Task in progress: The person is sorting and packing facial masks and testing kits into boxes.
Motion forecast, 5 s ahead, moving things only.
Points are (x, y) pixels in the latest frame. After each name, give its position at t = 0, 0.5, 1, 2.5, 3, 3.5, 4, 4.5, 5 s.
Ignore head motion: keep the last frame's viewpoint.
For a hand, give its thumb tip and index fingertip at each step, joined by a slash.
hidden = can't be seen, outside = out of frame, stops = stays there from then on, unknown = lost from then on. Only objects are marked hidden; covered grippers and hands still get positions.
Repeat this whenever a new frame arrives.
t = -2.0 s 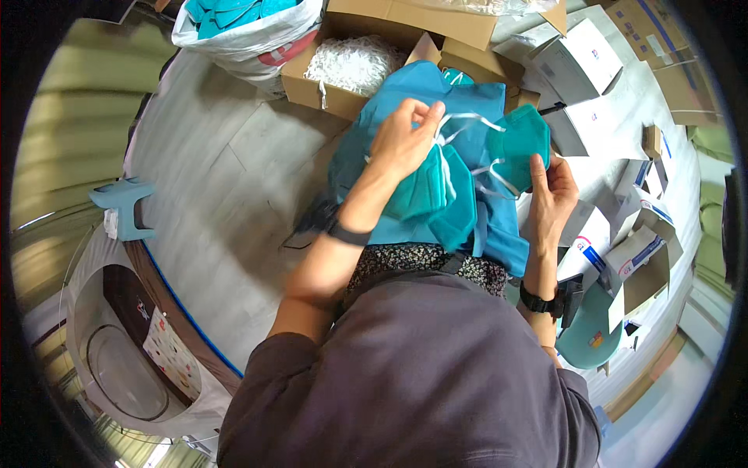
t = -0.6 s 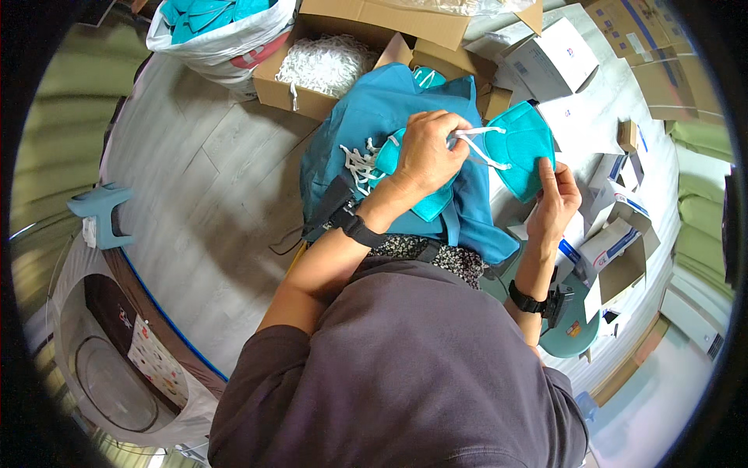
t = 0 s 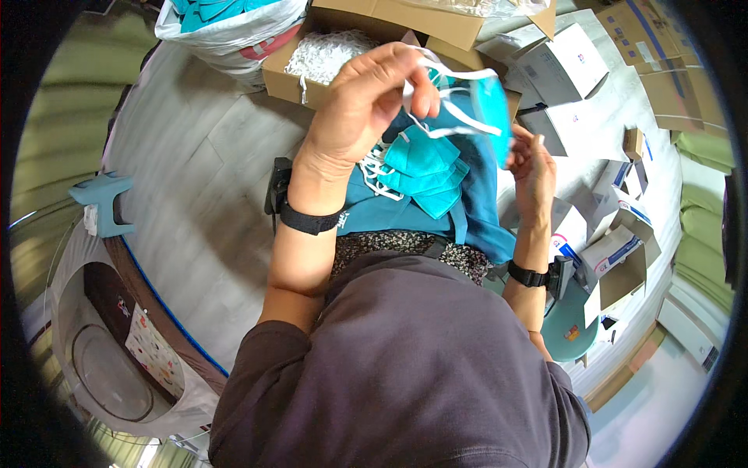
teal mask with white straps: (491, 115) (418, 111) (354, 114) (432, 197) (444, 211) (456, 225) (469, 240) (468, 237) (454, 194)
teal mask with white straps: (418, 154) (410, 141) (437, 162) (500, 168) (496, 197) (505, 227) (508, 218) (511, 209) (514, 201)
left hand: (404, 47)/(424, 85) (340, 62)/(374, 61) (441, 123)/(449, 127) (467, 143)/(464, 169) (471, 164)/(454, 191) (427, 200)/(409, 224) (465, 191)/(454, 232) (455, 191)/(438, 223) (421, 226)/(397, 252)
right hand: (536, 136)/(514, 128) (454, 158)/(442, 144) (523, 152)/(513, 141) (511, 162)/(507, 133) (477, 173)/(479, 173) (535, 192)/(535, 195) (455, 189)/(449, 187) (513, 183)/(515, 185) (556, 200)/(558, 206)

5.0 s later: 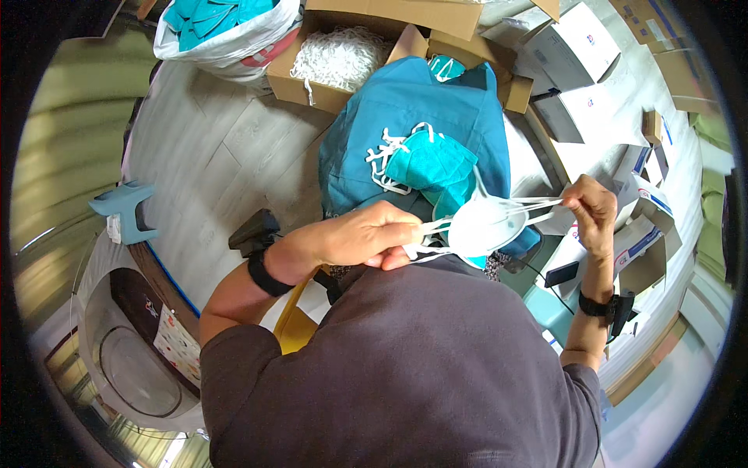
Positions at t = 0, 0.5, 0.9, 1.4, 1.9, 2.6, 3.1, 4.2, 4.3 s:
teal mask with white straps: (453, 199) (473, 245) (481, 227) (481, 206) (466, 199) (454, 171) (453, 179) (442, 187) (462, 221)
teal mask with white straps: (486, 226) (457, 173) (474, 155) (492, 135) (490, 148) (493, 137) (493, 156) (465, 151) (438, 144)
teal mask with white straps: hidden hidden hidden hidden hidden hidden (409, 170) (345, 169) (336, 170)
left hand: (421, 232)/(397, 258) (443, 202)/(452, 218) (472, 148)/(496, 177) (459, 123)/(478, 141) (442, 103)/(449, 117) (469, 47)/(469, 53) (432, 147)/(442, 129) (341, 160)/(347, 133) (330, 158)/(341, 134)
right hand: (566, 198)/(570, 203) (535, 173)/(534, 174) (515, 140)/(476, 140) (515, 147)/(507, 157) (501, 183)/(493, 188) (501, 151)/(494, 158) (503, 172)/(499, 177) (476, 162)/(489, 132) (452, 162)/(457, 116)

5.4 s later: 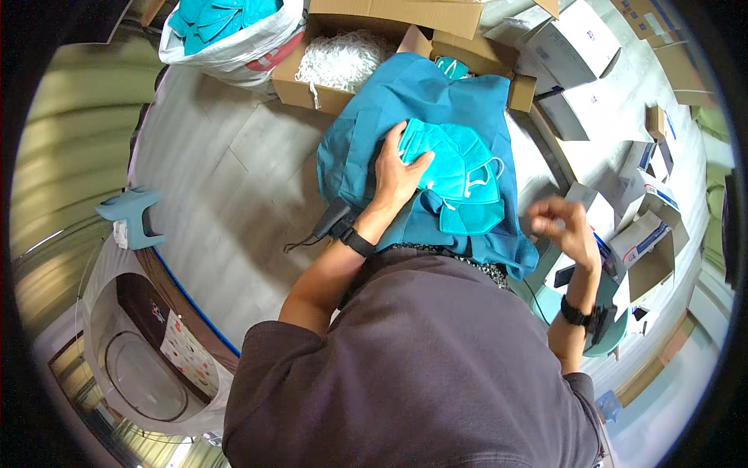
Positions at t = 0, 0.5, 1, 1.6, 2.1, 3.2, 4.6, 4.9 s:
teal mask with white straps: (431, 158) (441, 162) (484, 144) (499, 127) (505, 122) (493, 145) (480, 171) (471, 183)
left hand: (430, 153)/(409, 132) (428, 171)/(412, 144) (455, 155)/(445, 133) (492, 171)/(486, 163) (497, 162)/(490, 159) (472, 148)/(468, 171) (424, 166)/(440, 174) (429, 130)/(435, 144)
right hand: (532, 226)/(531, 213) (455, 163)/(462, 146) (513, 134)/(507, 132) (536, 123)/(530, 119) (541, 120)/(536, 115) (482, 150)/(488, 156) (525, 190)/(518, 198) (513, 189)/(503, 200)

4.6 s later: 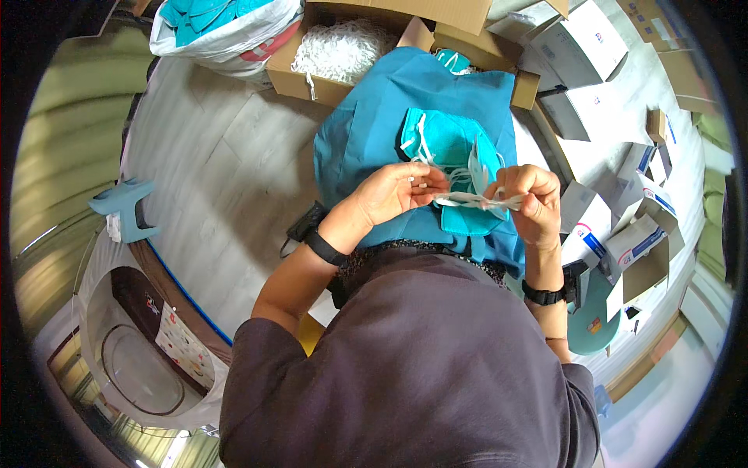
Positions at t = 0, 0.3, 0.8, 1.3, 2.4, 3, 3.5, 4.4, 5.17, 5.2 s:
teal mask with white straps: (483, 173) (474, 188) (486, 189) (486, 189) (486, 189) (486, 189) (486, 189) hidden hidden hidden
teal mask with white straps: (442, 137) (442, 137) (454, 136) (460, 134) (525, 124) (463, 144) (504, 166) (481, 152) (471, 175) (471, 175)
left hand: (424, 165)/(441, 173) (430, 128)/(436, 142) (418, 111)/(397, 113) (430, 105)/(428, 100) (480, 148)/(474, 166) (483, 136)/(480, 165) (469, 126)/(454, 150) (433, 132)/(439, 137) (423, 127)/(409, 114) (422, 130)/(408, 121)
right hand: (531, 200)/(521, 205) (518, 197)/(506, 206) (435, 229)/(440, 222) (424, 241)/(430, 215) (543, 122)/(535, 120) (502, 141)/(498, 115) (548, 101)/(555, 114) (496, 190)/(498, 193) (462, 210)/(468, 204) (464, 212)/(470, 206)

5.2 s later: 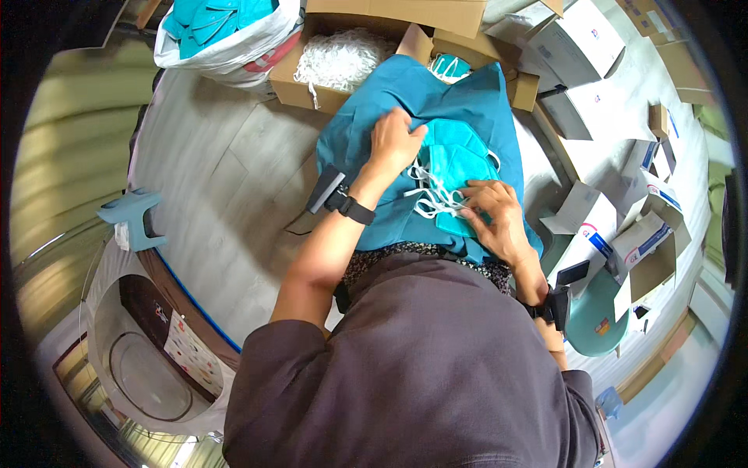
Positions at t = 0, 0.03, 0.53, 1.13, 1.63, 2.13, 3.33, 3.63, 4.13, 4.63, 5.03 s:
teal mask with white straps: (448, 138) (449, 139) (420, 70) (378, 23) (488, 77) (507, 64) (543, 99) (513, 133) (503, 140) (513, 174) (481, 179)
left hand: (425, 134)/(410, 121) (424, 137)/(409, 128) (393, 74)/(379, 69) (336, 31)/(329, 27) (445, 61)/(433, 41) (513, 120)/(497, 99) (393, 59)/(427, 76) (470, 93)/(497, 103) (481, 103)/(479, 129) (438, 182)/(431, 208) (435, 135)/(453, 146)
right hand: (464, 214)/(470, 208) (466, 216)/(472, 210) (468, 227)/(474, 222) (468, 212)/(469, 207) (526, 93)/(514, 90) (534, 75)/(525, 87) (552, 110)/(550, 119) (532, 128)/(538, 128) (485, 103)/(496, 112) (535, 112)/(547, 124) (490, 126)/(500, 138)

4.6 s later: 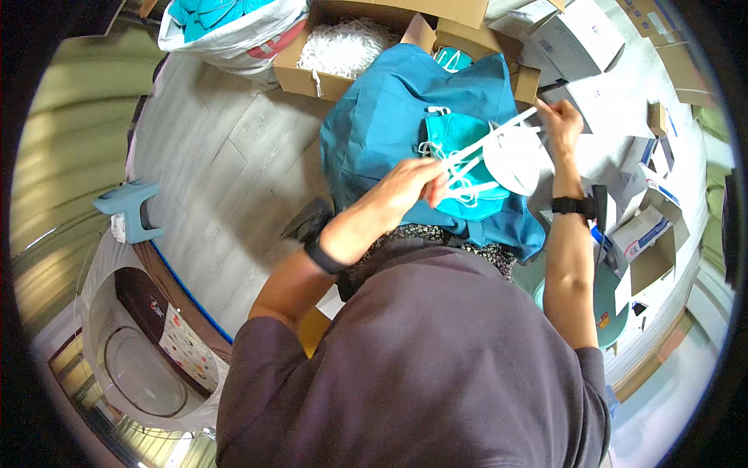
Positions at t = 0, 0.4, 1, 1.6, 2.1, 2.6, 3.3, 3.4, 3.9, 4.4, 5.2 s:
teal mask with white straps: (515, 159) (484, 162) (481, 135) (480, 144) (476, 138) (452, 102) (445, 149) (443, 139) (438, 137) (433, 140) (396, 150)
left hand: (443, 163)/(435, 189) (439, 118)/(457, 129) (457, 59)/(458, 58) (471, 122)/(467, 121) (465, 127)/(460, 133) (457, 126)/(453, 120) (433, 155)/(438, 148) (438, 154)/(435, 149) (425, 141)/(414, 146) (427, 143)/(411, 105) (378, 140)/(379, 116)
right hand: (536, 100)/(548, 113) (493, 110)/(503, 122) (507, 95)/(507, 96) (490, 111)/(494, 100) (520, 105)/(521, 111) (470, 125)/(475, 124) (459, 149)/(459, 132) (450, 154)/(451, 134) (489, 130)/(493, 128) (486, 132)/(484, 129) (461, 143)/(459, 138)

